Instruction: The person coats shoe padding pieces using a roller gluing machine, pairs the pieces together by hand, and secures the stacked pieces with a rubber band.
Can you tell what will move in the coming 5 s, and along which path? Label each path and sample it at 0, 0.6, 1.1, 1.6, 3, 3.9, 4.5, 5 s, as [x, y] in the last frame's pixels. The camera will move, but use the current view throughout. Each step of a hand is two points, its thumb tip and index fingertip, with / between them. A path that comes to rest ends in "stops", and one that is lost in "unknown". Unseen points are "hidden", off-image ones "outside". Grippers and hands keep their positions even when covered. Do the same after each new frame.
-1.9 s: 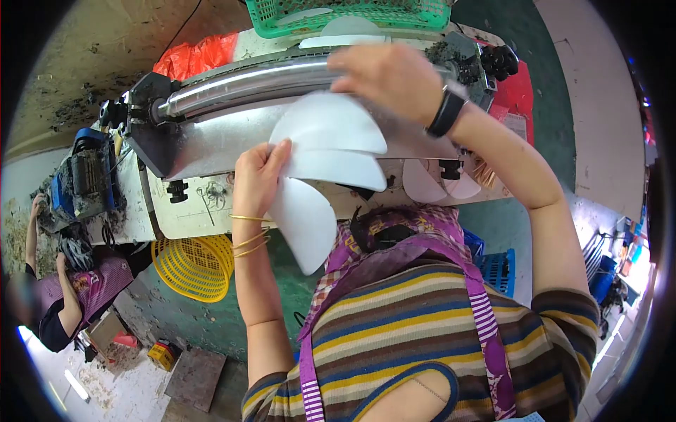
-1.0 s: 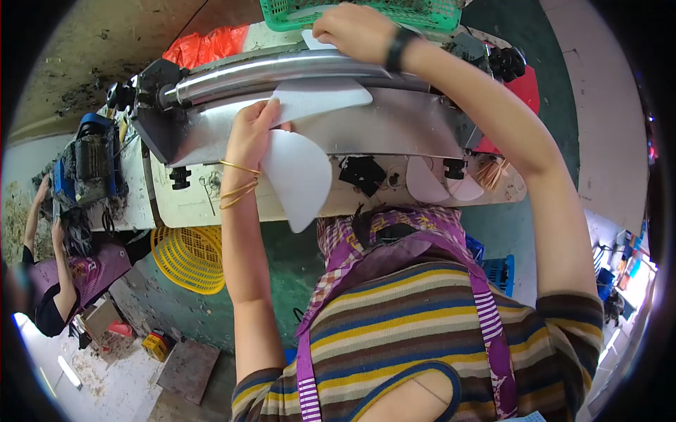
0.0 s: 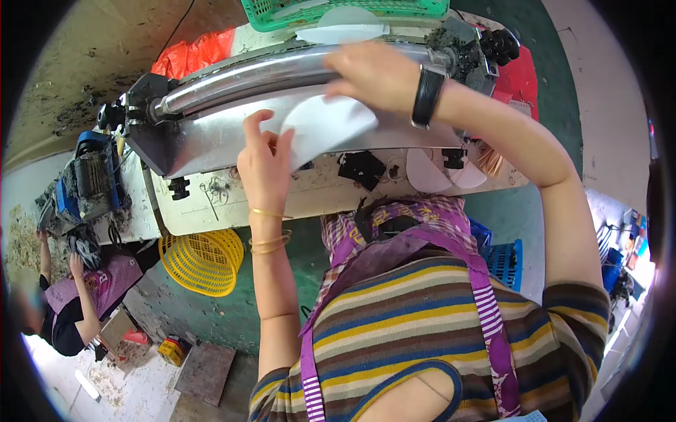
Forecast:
bunch of white padding pieces: [426, 172] [434, 177] [434, 220] [355, 187] [321, 193] [300, 175] [294, 208] [295, 156]
left hand: [285, 127]/[267, 117] [423, 183]/[430, 177] [424, 202]/[423, 194] [316, 165]/[309, 157] [284, 173]/[278, 182] [272, 137]/[258, 156] [257, 174]/[258, 183] [264, 125]/[257, 143]
right hand: [332, 92]/[342, 71] [340, 137]/[345, 139] [413, 207]/[403, 186] [359, 140]/[369, 136] [379, 126]/[384, 126] [366, 100]/[371, 87] [351, 156]/[358, 156] [300, 51]/[306, 45]

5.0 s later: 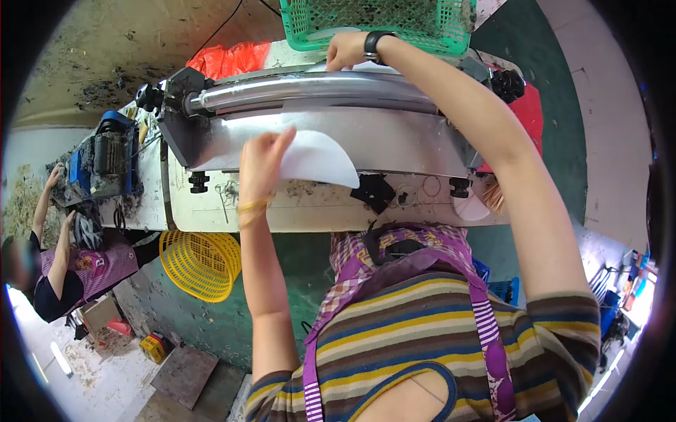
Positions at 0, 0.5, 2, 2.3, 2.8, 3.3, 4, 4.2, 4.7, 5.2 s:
thick stack of white padding pieces: hidden hidden [426, 268] [406, 288] [403, 289] [415, 221] [415, 197] [413, 199] [431, 218] [374, 178]
rubber band: hidden hidden [426, 268] [398, 294] [395, 295] hidden hidden hidden hidden hidden
left hand: [291, 132]/[281, 148] [286, 155]/[279, 151] [420, 242]/[414, 237] [384, 284]/[392, 272] [378, 283]/[384, 277] [348, 284]/[356, 280] [393, 212]/[388, 199] [395, 210]/[393, 202] [414, 228]/[415, 212] [338, 161]/[329, 165]
right hand: [328, 71]/[333, 67] [383, 125]/[387, 115] [442, 251]/[444, 248] [414, 271]/[416, 269] [409, 274]/[407, 277] [444, 220]/[438, 223] [426, 206]/[427, 191] [421, 212]/[433, 188] [450, 201]/[445, 195] [399, 141]/[399, 135]

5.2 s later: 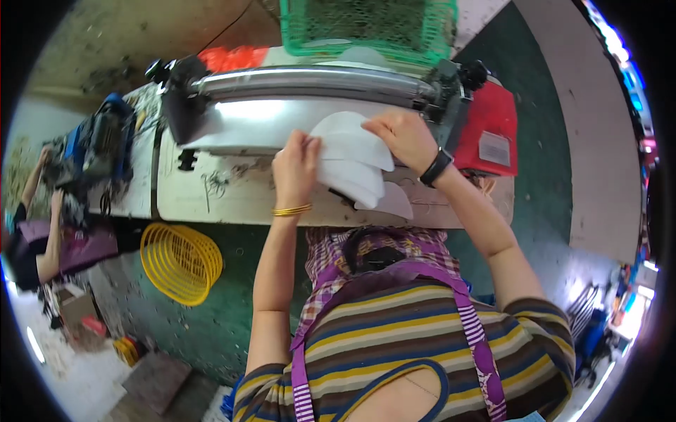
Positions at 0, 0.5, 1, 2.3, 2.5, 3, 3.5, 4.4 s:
thick stack of white padding pieces: [349, 158] [333, 157] [314, 147] [290, 162] [300, 144] [287, 159] [283, 165] [271, 176]
left hand: [315, 140]/[307, 146] [312, 124]/[303, 127] [296, 98]/[275, 118] [263, 123]/[253, 136] [282, 97]/[260, 115] [261, 122]/[252, 133] [261, 122]/[247, 143] [247, 133]/[242, 146]
right hand: [373, 122]/[374, 120] [353, 66]/[358, 62] [332, 70]/[338, 66] [360, 117]/[364, 112] [320, 64]/[325, 58] [358, 121]/[361, 116] [315, 71]/[318, 65] [356, 130]/[360, 126]

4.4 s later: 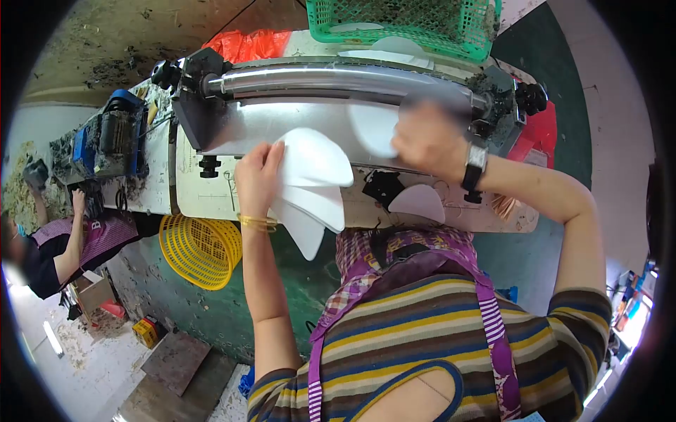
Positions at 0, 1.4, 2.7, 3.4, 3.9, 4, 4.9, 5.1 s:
thick stack of white padding pieces: [309, 188] [314, 182] [331, 158] [328, 155] [324, 164] [325, 169] [316, 216] [320, 202]
left hand: [281, 141]/[276, 154] [282, 142]/[276, 152] [302, 126]/[289, 127] [298, 124]/[288, 123] [302, 116]/[286, 133] [302, 120]/[286, 137] [282, 169]/[282, 184] [291, 150]/[284, 168]
right hand: [404, 146]/[409, 145] [395, 153]/[402, 153] [337, 61]/[342, 55] [336, 59]/[343, 56] [376, 103]/[383, 83] [344, 88]/[349, 64] [368, 114]/[375, 112] [393, 137]/[398, 136]

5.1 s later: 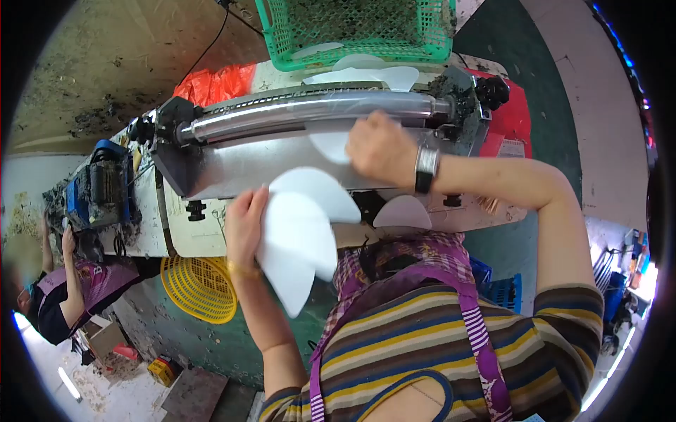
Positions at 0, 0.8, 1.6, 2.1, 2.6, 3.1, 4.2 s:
thick stack of white padding pieces: [299, 232] [300, 215] [302, 230] [327, 208] [317, 193] [301, 187] [299, 216]
left hand: [264, 188]/[262, 205] [269, 184]/[267, 186] [265, 203]/[268, 203] [285, 179]/[281, 190] [278, 155]/[270, 166] [269, 149]/[258, 168] [270, 170]/[265, 184]
right hand: [357, 160]/[362, 158] [292, 93]/[301, 76] [288, 66]/[287, 60] [363, 171]/[362, 152] [319, 90]/[326, 85] [351, 134]/[354, 126] [305, 96]/[308, 89]

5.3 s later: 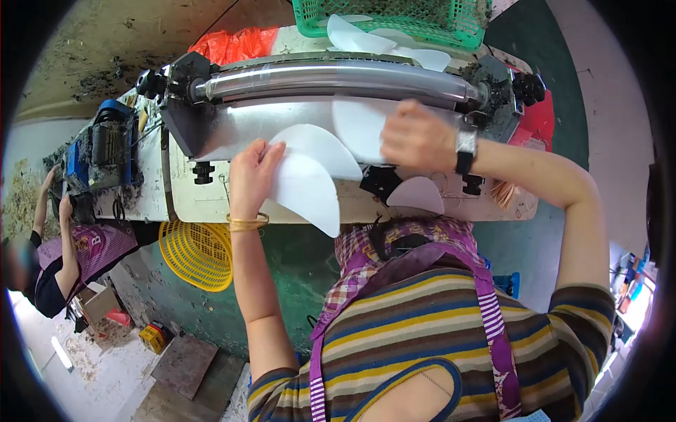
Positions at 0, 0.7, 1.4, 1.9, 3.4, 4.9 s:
bunch of white padding pieces: [416, 195] [416, 195] [416, 195] [416, 195] [339, 179] [355, 201]
left hand: [280, 144]/[269, 159] [272, 147]/[267, 159] [264, 159]/[269, 163] [297, 128]/[290, 130] [305, 209]/[300, 181] [334, 147]/[331, 158]
right hand: [393, 148]/[397, 145] [380, 143]/[385, 142] [364, 125]/[369, 124] [321, 46]/[323, 42] [347, 173]/[353, 166] [379, 43]/[379, 39]

